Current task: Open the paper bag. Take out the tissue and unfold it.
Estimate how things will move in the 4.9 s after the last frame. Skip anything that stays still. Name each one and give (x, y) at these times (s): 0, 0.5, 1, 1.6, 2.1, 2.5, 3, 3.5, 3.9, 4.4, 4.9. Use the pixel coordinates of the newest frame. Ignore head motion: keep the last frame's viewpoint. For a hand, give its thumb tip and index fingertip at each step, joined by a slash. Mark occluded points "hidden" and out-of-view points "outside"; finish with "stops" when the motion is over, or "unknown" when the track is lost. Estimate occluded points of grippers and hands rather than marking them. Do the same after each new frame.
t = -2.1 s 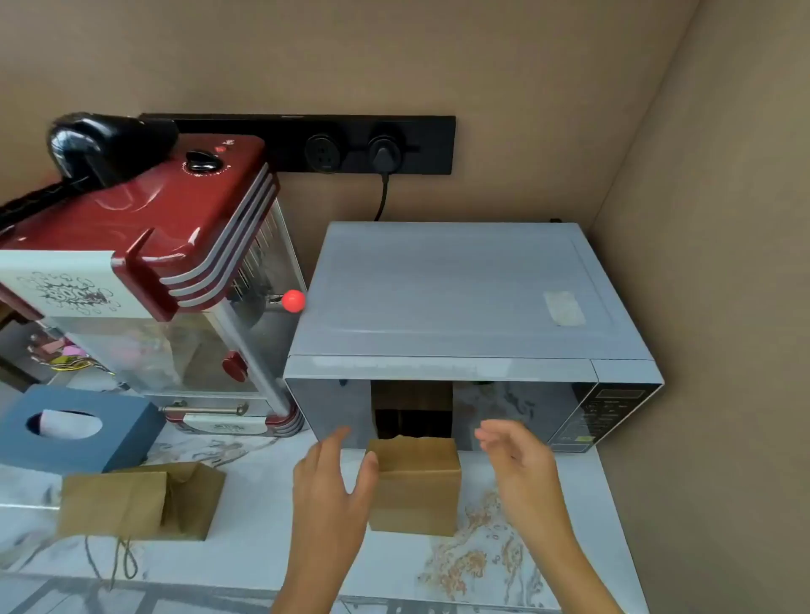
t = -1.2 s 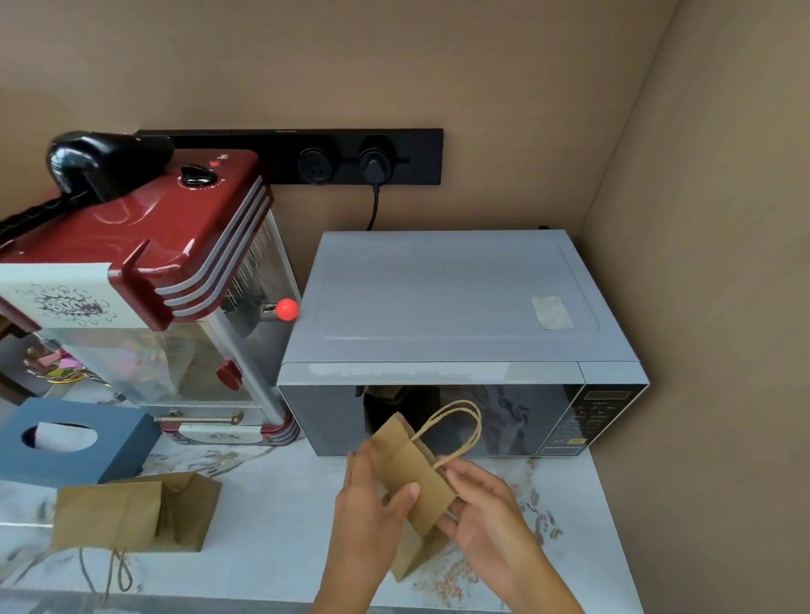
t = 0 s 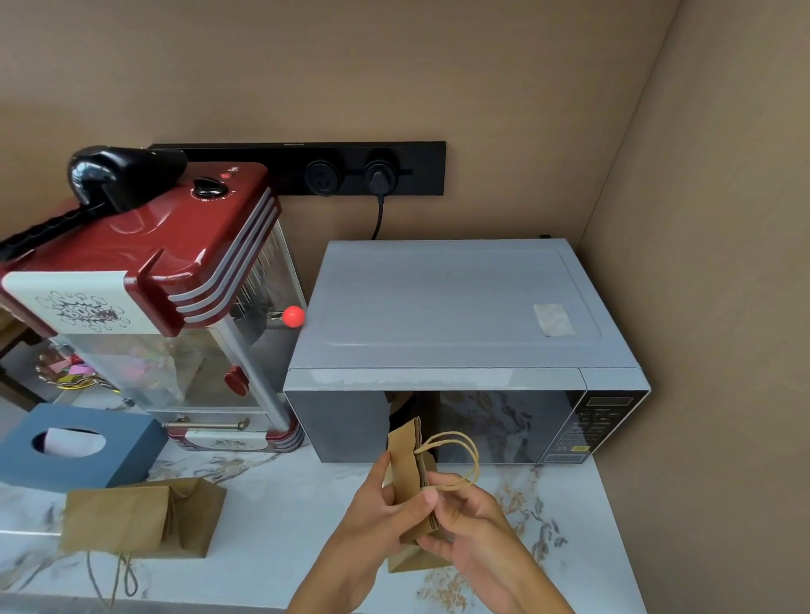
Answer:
brown paper bag with handles: (413, 494) (415, 498) (400, 502) (411, 513) (428, 529) (459, 524) (420, 505) (437, 523) stops
white tissue: hidden hidden (413, 537) (413, 537) (413, 537) (409, 528) (404, 519) (429, 434) (450, 425) (430, 434) (405, 446)
left hand: (442, 498)/(411, 448) (399, 505)/(403, 465) (347, 481)/(346, 497) (367, 449)/(360, 451) (404, 496)/(402, 469) (405, 521)/(419, 455) (385, 495)/(397, 436) (422, 449)/(419, 413) (434, 426)/(434, 410) unknown
right hand: (425, 501)/(415, 480) (443, 503)/(435, 446) (451, 515)/(427, 468) (458, 545)/(391, 512) (477, 541)/(450, 516) (448, 541)/(452, 520) (439, 500)/(439, 511) (501, 449)/(503, 466) (513, 401)/(482, 393) unknown

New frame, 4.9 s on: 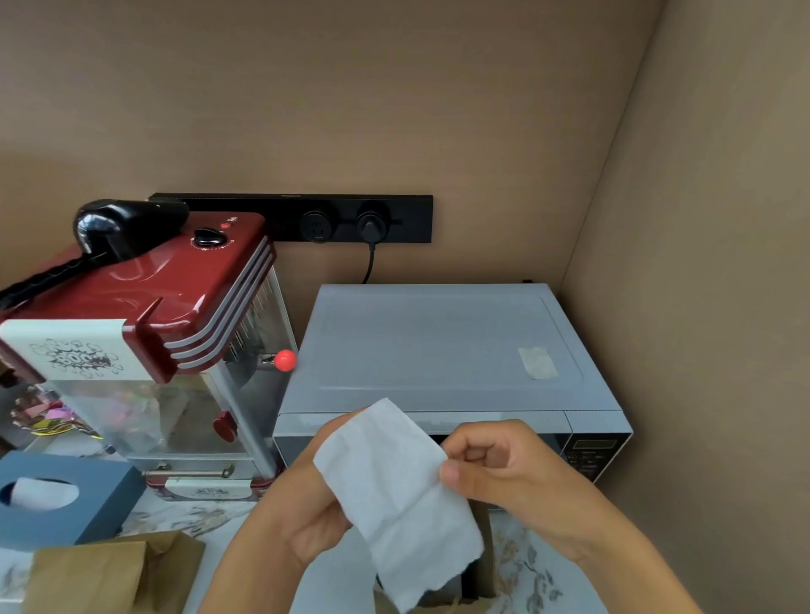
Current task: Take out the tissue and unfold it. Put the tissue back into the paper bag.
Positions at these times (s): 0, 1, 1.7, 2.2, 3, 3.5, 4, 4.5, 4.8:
brown paper bag with handles: (449, 585) (449, 585) (449, 585) (428, 542) (419, 537) (410, 529) stops
white tissue: (400, 499) (467, 461) (455, 445) (415, 512) hidden hidden hidden hidden hidden
paper cup: (428, 575) (428, 575) (428, 575) (428, 575) hidden hidden hidden hidden (405, 541)
left hand: (390, 445)/(392, 439) (399, 434)/(414, 438) (418, 437)/(427, 443) (403, 516)/(410, 525) (375, 562)/(397, 481) (371, 554)/(384, 477) (373, 549)/(386, 477) stops
right hand: (434, 462)/(432, 476) (504, 428)/(484, 434) (481, 447)/(460, 426) (440, 527)/(438, 527) (414, 607)/(427, 573) (406, 557)/(407, 552) (398, 553)/(400, 541) (395, 563)/(393, 557) (395, 578)/(396, 565)

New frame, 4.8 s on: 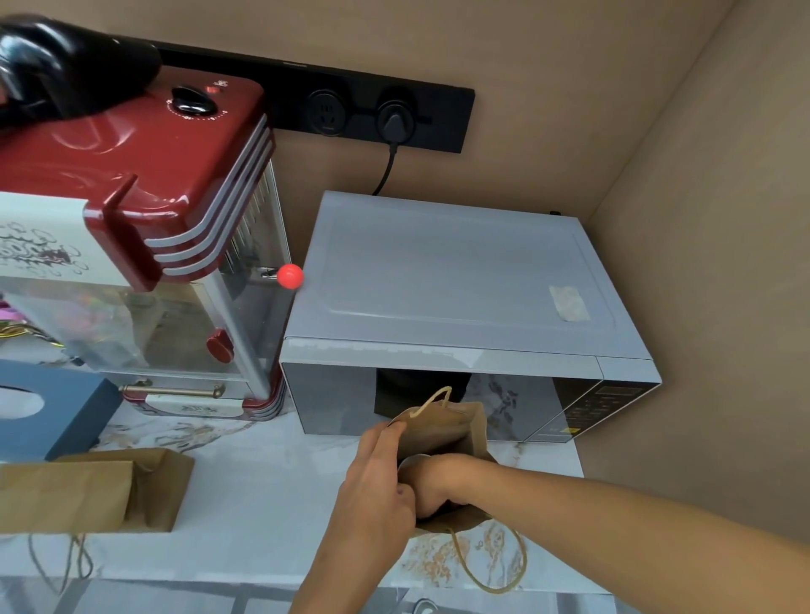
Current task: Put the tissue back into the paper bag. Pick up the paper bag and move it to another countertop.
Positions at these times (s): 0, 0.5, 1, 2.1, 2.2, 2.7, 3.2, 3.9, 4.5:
brown paper bag with handles: (443, 471) (449, 479) (447, 472) (457, 477) (458, 477) (457, 492) (449, 489) (445, 521) outside
left hand: (390, 477)/(402, 411) (390, 478)/(405, 416) (403, 488)/(427, 417) (432, 521)/(407, 408) (426, 513)/(414, 408) (404, 486)/(426, 433) (434, 487)/(422, 441) (420, 504)/(409, 515) outside
right hand: (404, 504)/(400, 489) (464, 496)/(474, 494) (429, 481)/(420, 473) (502, 503)/(490, 412) (490, 490)/(488, 406) (498, 476)/(483, 440) (471, 492)/(476, 440) (487, 494)/(485, 501) outside

